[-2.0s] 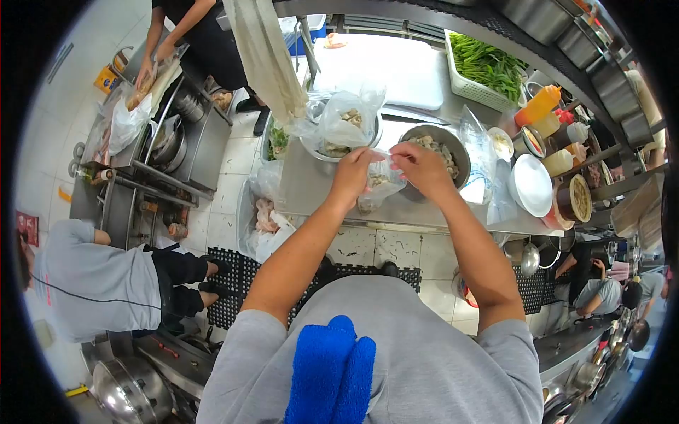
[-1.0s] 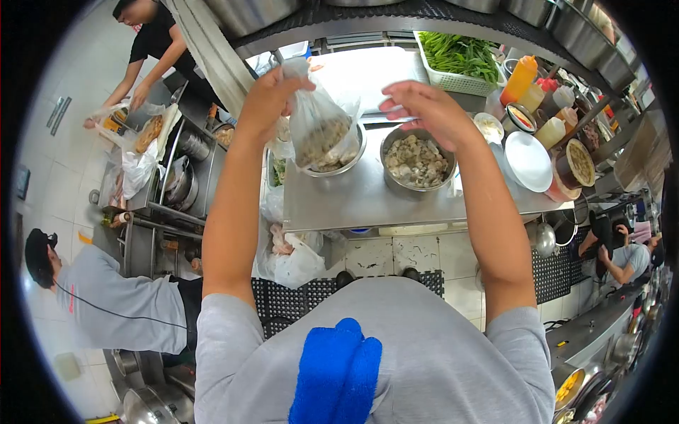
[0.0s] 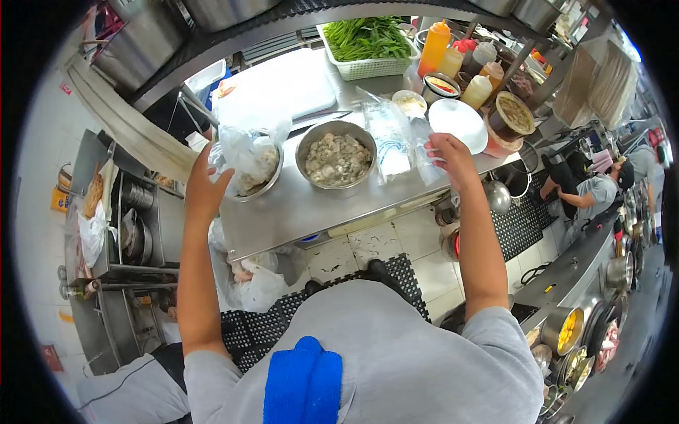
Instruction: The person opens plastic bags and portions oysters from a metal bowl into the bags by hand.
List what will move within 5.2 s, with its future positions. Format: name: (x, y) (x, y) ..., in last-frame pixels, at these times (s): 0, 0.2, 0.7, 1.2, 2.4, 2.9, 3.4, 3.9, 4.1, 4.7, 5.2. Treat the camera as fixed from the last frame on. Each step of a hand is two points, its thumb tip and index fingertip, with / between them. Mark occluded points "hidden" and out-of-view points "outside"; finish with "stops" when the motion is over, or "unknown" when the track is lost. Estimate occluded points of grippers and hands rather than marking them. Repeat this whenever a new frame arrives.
clear plastic portion bag: (428, 159) (429, 154) (428, 153) (409, 196) (353, 207) (340, 208) (348, 207) (341, 228) (338, 233) (322, 219) (311, 232)
left hand: (228, 171)/(211, 146) (256, 201)/(244, 181) (359, 247)/(360, 232) (390, 234)/(378, 200) (318, 224)/(318, 223) (321, 223)/(323, 224) (320, 229)/(321, 230) (290, 224)/(292, 223) (282, 220)/(285, 226) (293, 219)/(298, 223) (292, 229)/(297, 229)
right hand: (436, 137)/(430, 140) (424, 175)/(424, 172) (426, 170)/(434, 167) (398, 188)/(388, 190) (335, 218)/(344, 226) (338, 221)/(341, 222) (334, 236)/(335, 232) (347, 220)/(337, 221) (339, 228)/(334, 232) (321, 234)/(316, 225) (322, 244)/(329, 243)

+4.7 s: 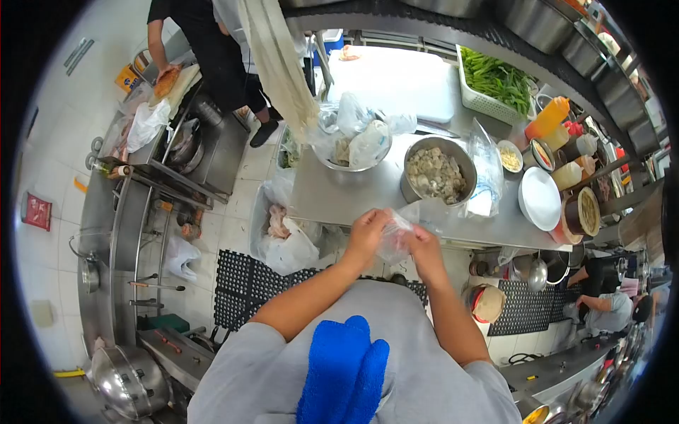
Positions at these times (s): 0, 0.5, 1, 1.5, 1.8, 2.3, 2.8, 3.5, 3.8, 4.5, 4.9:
clear plastic portion bag: (408, 225) (387, 232) (387, 227) (453, 232) (456, 228) (433, 224) (401, 211) (382, 213) (384, 205) (394, 203) (389, 204)
handful of shucked oysters: hidden hidden hidden hidden hidden (438, 193) (439, 176) (382, 188) (386, 196) hidden hidden
left hand: (388, 213)/(390, 219) (376, 220)/(380, 222) (381, 226)/(381, 219) (445, 223)/(450, 222) (445, 218)/(450, 215) (428, 212)/(429, 214) (390, 199)/(388, 204) (369, 190)/(379, 192) (375, 180)/(375, 179) (384, 186)/(390, 189) (376, 183)/(381, 190)
right hand: (401, 237)/(398, 227) (399, 247)/(403, 248) (425, 184)/(423, 181) (431, 194)/(438, 179) (437, 196)/(440, 186) (425, 194)/(430, 194) (430, 164)/(426, 158) (374, 196)/(374, 194) (385, 204)/(390, 203) (395, 200)/(395, 197) (414, 168)/(410, 164)

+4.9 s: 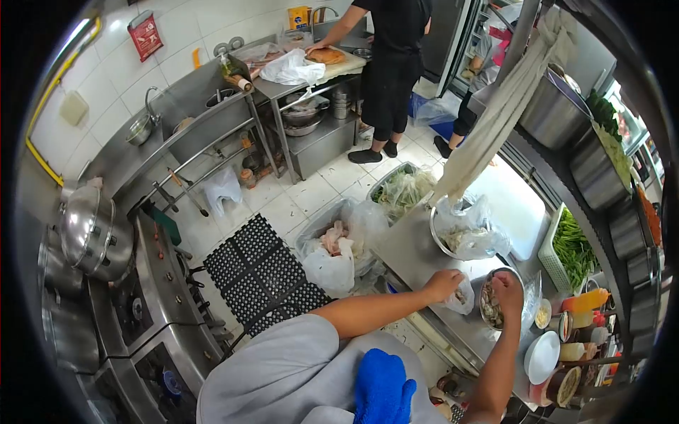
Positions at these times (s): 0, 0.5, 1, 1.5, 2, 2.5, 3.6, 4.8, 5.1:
clear plastic portion bag: (459, 296) (465, 314) (464, 311) (465, 294) (451, 287) (458, 295) (461, 287) (457, 292) (453, 289)
handful of shucked oysters: hidden hidden (487, 299) (504, 294) (461, 281) hidden hidden hidden hidden
left hand: (463, 275)/(460, 282) (477, 304)/(469, 310) (475, 300)/(470, 304) (468, 273)/(468, 281) (463, 263)/(464, 271) (463, 273)/(460, 275) (475, 276)/(471, 273) (470, 272)/(466, 280) (466, 269)/(463, 277)
right hand: (494, 283)/(492, 279) (482, 289)/(479, 288) (488, 284)/(484, 286) (511, 274)/(504, 275) (463, 280)/(462, 276) (494, 282)/(491, 279) (485, 308)/(482, 302) (470, 296)/(469, 290) (455, 300)/(457, 300)

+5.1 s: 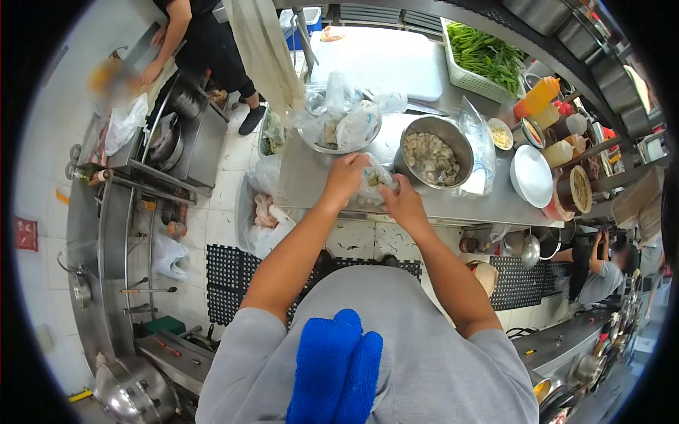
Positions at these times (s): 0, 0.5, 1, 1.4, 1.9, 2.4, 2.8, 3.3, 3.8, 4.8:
clear plastic portion bag: (373, 183) (382, 160) (389, 145) (384, 141) (379, 179) (372, 189) (374, 190) (379, 184) (381, 180) (378, 163)
left hand: (366, 157)/(372, 165) (398, 143)/(385, 142) (380, 101)/(384, 103) (352, 97)/(356, 100) (389, 160)/(386, 161) (380, 154)/(381, 154) (381, 159)/(382, 161) (372, 158)/(379, 161) (373, 157)/(380, 162) (377, 125)/(384, 137)
right hand: (386, 191)/(390, 188) (398, 130)/(398, 139) (420, 154)/(388, 144) (400, 159)/(400, 137) (413, 180)/(408, 166) (377, 179)/(377, 172) (377, 189)/(378, 183) (390, 178)/(388, 171) (438, 150)/(436, 147) (389, 199)/(405, 168)

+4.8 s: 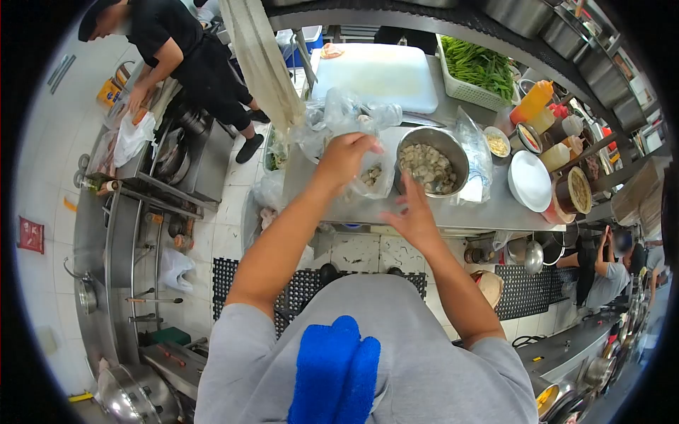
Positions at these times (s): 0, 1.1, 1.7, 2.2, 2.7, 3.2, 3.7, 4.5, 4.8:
clear plastic portion bag: (371, 174) (323, 174) (329, 109) (329, 124) stops
left hand: (370, 138)/(377, 149) (297, 145)/(314, 146) (340, 84)/(341, 79) (335, 125)/(327, 116) (399, 185)/(397, 170) (466, 234)/(460, 227) (460, 227)/(455, 221) (457, 226)/(453, 220) (472, 209)/(470, 204)
right hand: (384, 208)/(399, 177) (403, 187)/(396, 181) (400, 250)/(395, 242) (429, 256)/(426, 248) (471, 203)/(473, 193) (473, 190)/(476, 181) (471, 198)/(474, 187) (471, 200)/(478, 193) (466, 201)/(470, 201)

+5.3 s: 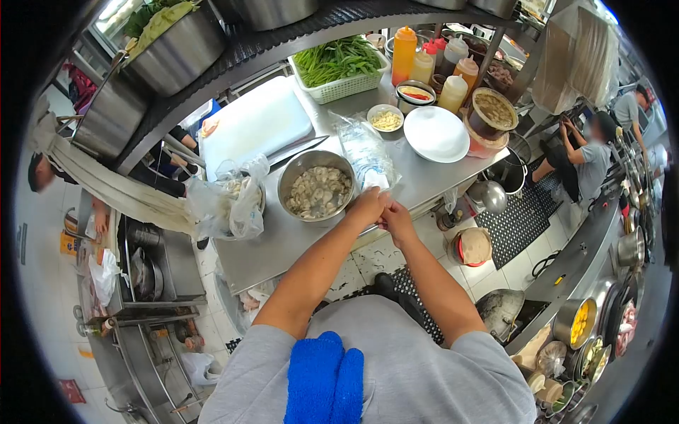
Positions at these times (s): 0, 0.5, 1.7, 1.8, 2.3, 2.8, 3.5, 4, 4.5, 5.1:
empty clear plastic bag: (382, 198) (444, 186) (359, 229) (356, 235) (304, 231) (320, 237) (322, 269) (294, 236) (293, 255) (303, 262)
left hand: (386, 193)/(379, 190) (387, 189)/(379, 188) (356, 247)/(345, 242) (351, 254)/(343, 248) (309, 257)/(300, 259) (333, 272)/(317, 272) (327, 270)/(319, 246) (239, 245)/(254, 246) (251, 270)/(262, 273) (253, 282)/(259, 277)
right hand: (379, 208)/(378, 209) (495, 198)/(494, 196) (371, 211)/(370, 210) (372, 211)/(371, 211) (326, 238)/(331, 245) (337, 232)/(339, 231) (332, 259)/(326, 253) (386, 216)/(360, 223) (334, 229)/(330, 234) (350, 224)/(350, 232)

